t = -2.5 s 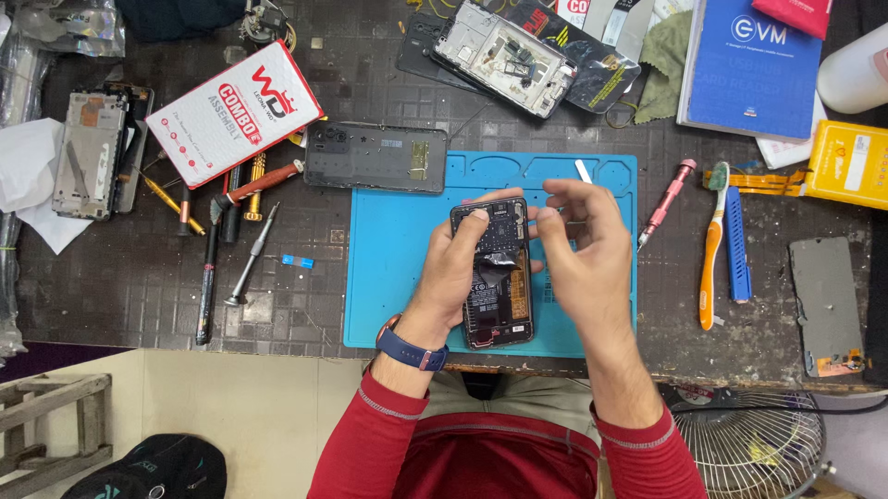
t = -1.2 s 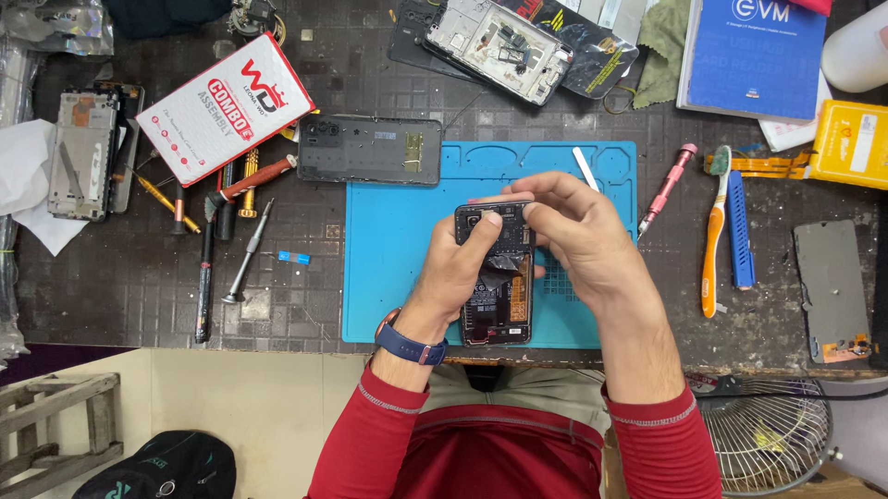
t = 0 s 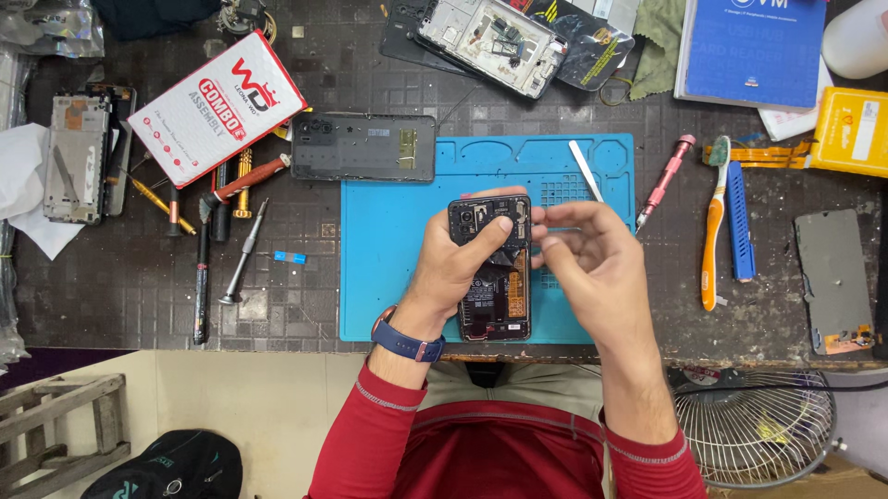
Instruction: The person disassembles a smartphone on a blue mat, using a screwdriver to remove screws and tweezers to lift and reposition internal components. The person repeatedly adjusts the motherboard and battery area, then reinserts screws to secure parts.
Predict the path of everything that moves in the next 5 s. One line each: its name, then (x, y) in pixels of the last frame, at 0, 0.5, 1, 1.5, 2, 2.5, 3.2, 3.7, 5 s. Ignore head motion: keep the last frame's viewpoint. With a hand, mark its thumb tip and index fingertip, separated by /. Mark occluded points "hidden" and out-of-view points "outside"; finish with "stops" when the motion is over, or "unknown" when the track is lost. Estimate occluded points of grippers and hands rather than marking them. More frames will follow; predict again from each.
right hand: (547, 239)/(548, 211) (533, 249)/(551, 230) (535, 248)/(550, 228) (545, 257)/(552, 232) (544, 263)/(549, 244) (538, 288)/(543, 258) (531, 249)/(534, 248) (529, 258)/(534, 247) (531, 235)/(540, 209)

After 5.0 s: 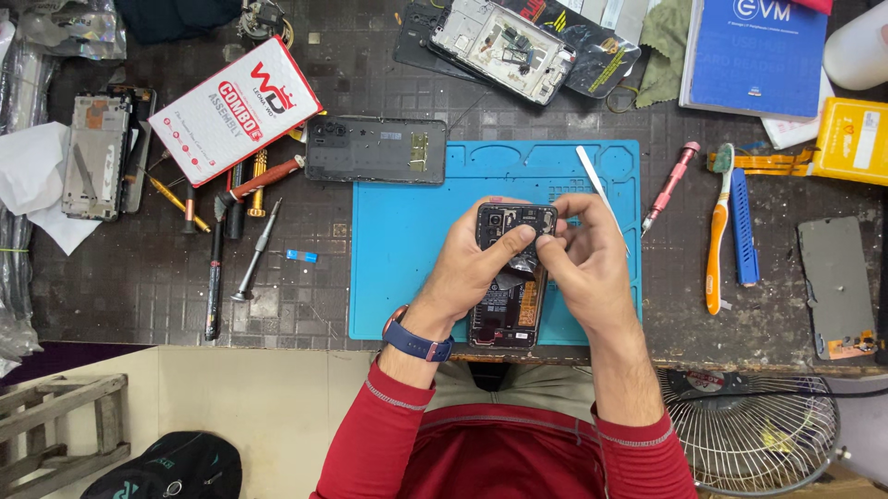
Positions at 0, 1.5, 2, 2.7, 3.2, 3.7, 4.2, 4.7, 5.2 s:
opened black smartphone with exposed battery: (511, 277) (525, 276) (532, 278) (548, 274) (559, 264) (560, 262) (557, 265) (556, 268) (566, 265)
left hand: (531, 228)/(536, 209) (504, 215)/(546, 210) (512, 252)/(547, 215) (551, 250)/(571, 231) (558, 254)/(573, 230) (565, 256)/(583, 235) (550, 258)/(575, 239) (549, 264)/(573, 245) (572, 256)/(590, 240)
right hand: (540, 239)/(549, 214) (559, 238)/(570, 215) (563, 238)/(578, 215) (579, 262)/(609, 235) (568, 251)/(602, 235) (575, 248)/(607, 249) (562, 251)/(601, 245) (561, 253)/(607, 248) (575, 251)/(616, 257)

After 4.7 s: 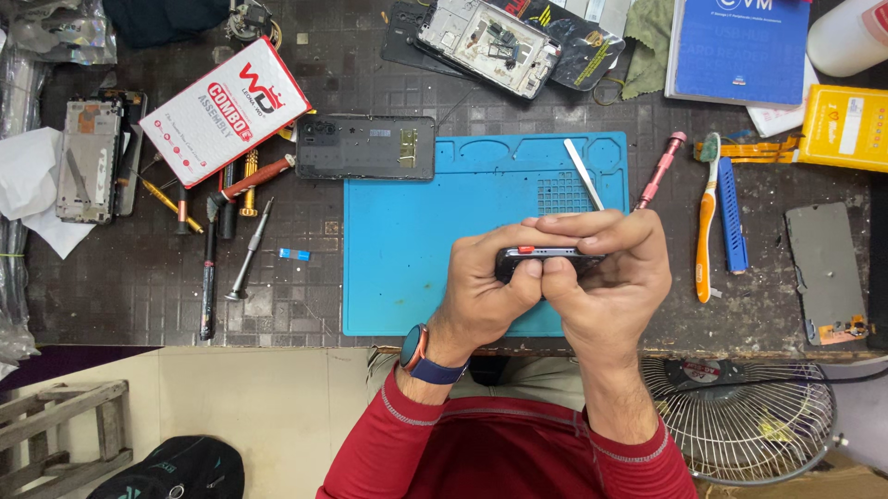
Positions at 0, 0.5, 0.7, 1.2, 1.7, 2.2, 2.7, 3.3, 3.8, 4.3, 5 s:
opened black smartphone with exposed battery: (544, 263) (553, 260) (538, 265) (498, 267) (501, 273) stops
left hand: (536, 259)/(560, 240) (558, 251)/(576, 235) (556, 232)/(556, 226) (550, 245)/(544, 216) (548, 252)/(551, 236) (547, 257)/(552, 238) stops
right hand: (548, 248)/(593, 242) (562, 246)/(602, 250) (571, 233)/(597, 231) (565, 240)/(563, 225) (575, 236)/(567, 232) (568, 243)/(564, 237) (567, 246)/(564, 238) (565, 247)/(563, 241) (566, 253)/(564, 249) (567, 253)/(563, 249) (530, 293)/(572, 257)

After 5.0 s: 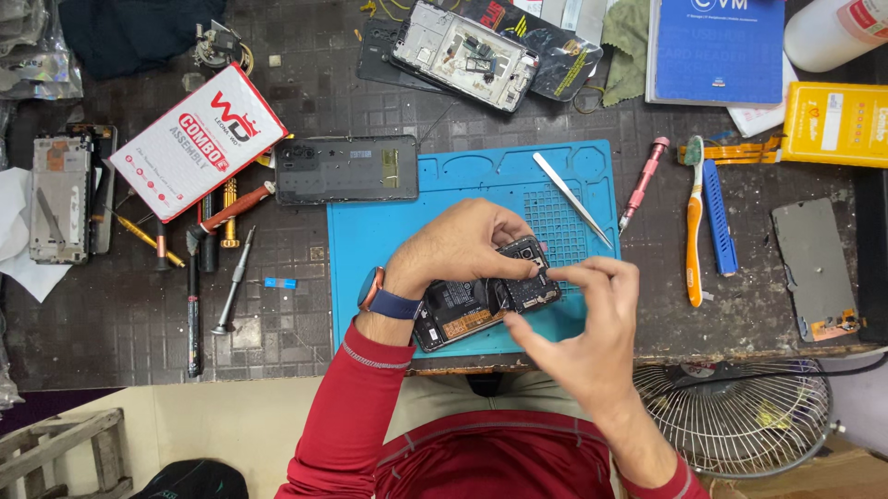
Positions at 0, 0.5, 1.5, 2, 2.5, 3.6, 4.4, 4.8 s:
opened black smartphone with exposed battery: (484, 295) (490, 293) (489, 293) (490, 290) (483, 281) (501, 280) stops
left hand: (531, 275)/(535, 254) (535, 259)/(538, 245) (537, 259)/(541, 249) (532, 251)/(530, 245) (521, 231)/(521, 232) (506, 211)/(526, 208) stops
right hand: (520, 312)/(559, 274) (514, 300)/(528, 290) (516, 311)/(530, 296) (523, 305)/(539, 295) (519, 288)/(532, 268) (536, 269)/(539, 242) (537, 275)/(536, 227) (540, 274)/(533, 225)

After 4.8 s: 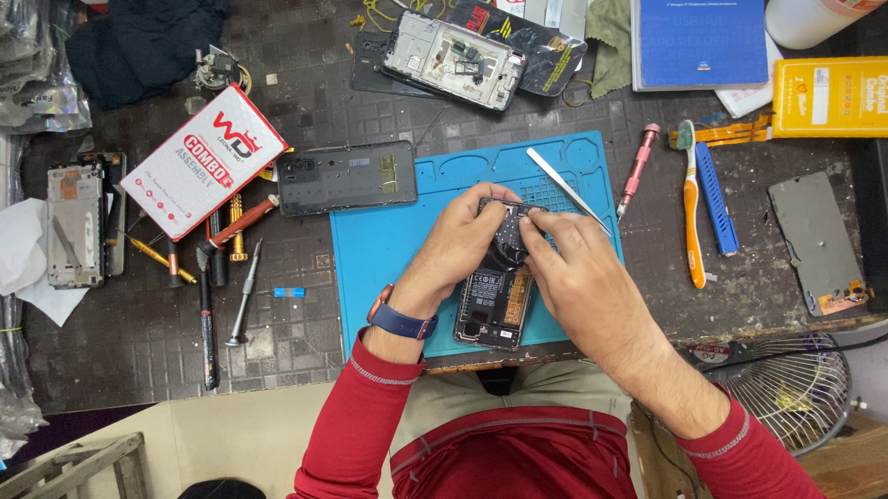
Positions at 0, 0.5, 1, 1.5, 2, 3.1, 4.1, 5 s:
opened black smartphone with exposed battery: (501, 276) (501, 274) (499, 270) (503, 273) (504, 271) (518, 270) (517, 268) (524, 268)
left hand: (501, 208)/(516, 204) (500, 207)/(518, 203) (508, 204)/(521, 200) (523, 218)/(523, 205) (528, 217)/(526, 204) (493, 203)/(520, 222) (506, 215)/(528, 222) (507, 222)/(533, 217)
right hand: (535, 268)/(524, 219) (536, 260)/(521, 224) (536, 253)/(522, 222) (542, 252)/(561, 216) (540, 246)/(550, 222) (554, 242)/(557, 220) (554, 243)/(558, 219) (564, 243)/(567, 217)

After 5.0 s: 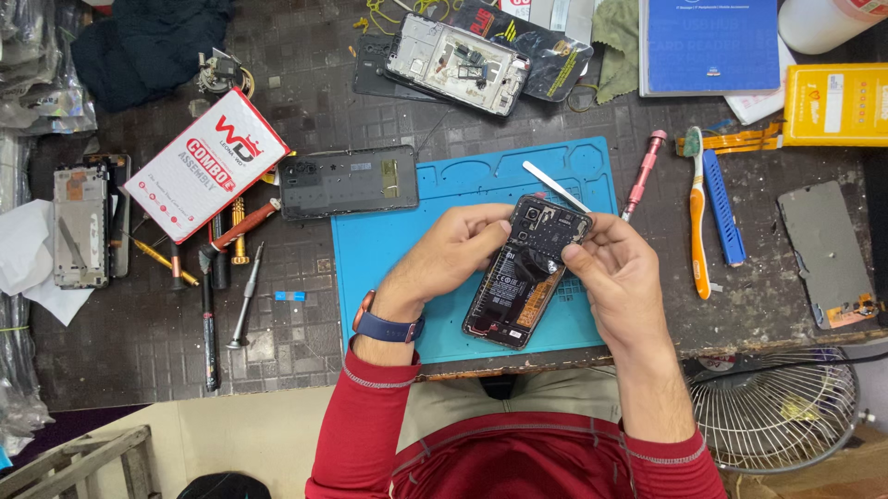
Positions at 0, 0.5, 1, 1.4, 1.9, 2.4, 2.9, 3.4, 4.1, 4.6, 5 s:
opened black smartphone with exposed battery: (527, 273) (525, 274) (542, 259) (506, 250) (512, 281) (513, 296) stops
left hand: (510, 227)/(538, 221) (515, 234)/(541, 221) (509, 225)/(531, 210) (468, 246)/(481, 232) (459, 309)/(431, 281) (447, 319)/(449, 307) (454, 329)/(453, 316) (449, 323)/(449, 309) (452, 320)/(449, 312) (455, 323)/(442, 312) (456, 318)/(432, 309)
right hand: (568, 249)/(571, 223) (566, 250)/(571, 225) (564, 243)/(574, 214) (521, 306)/(517, 261) (542, 306)/(526, 289) (515, 320)/(517, 304) (488, 329)/(495, 309) (483, 326)/(481, 304) (485, 326)/(494, 307) (529, 320)/(524, 301) (534, 319)/(530, 302)

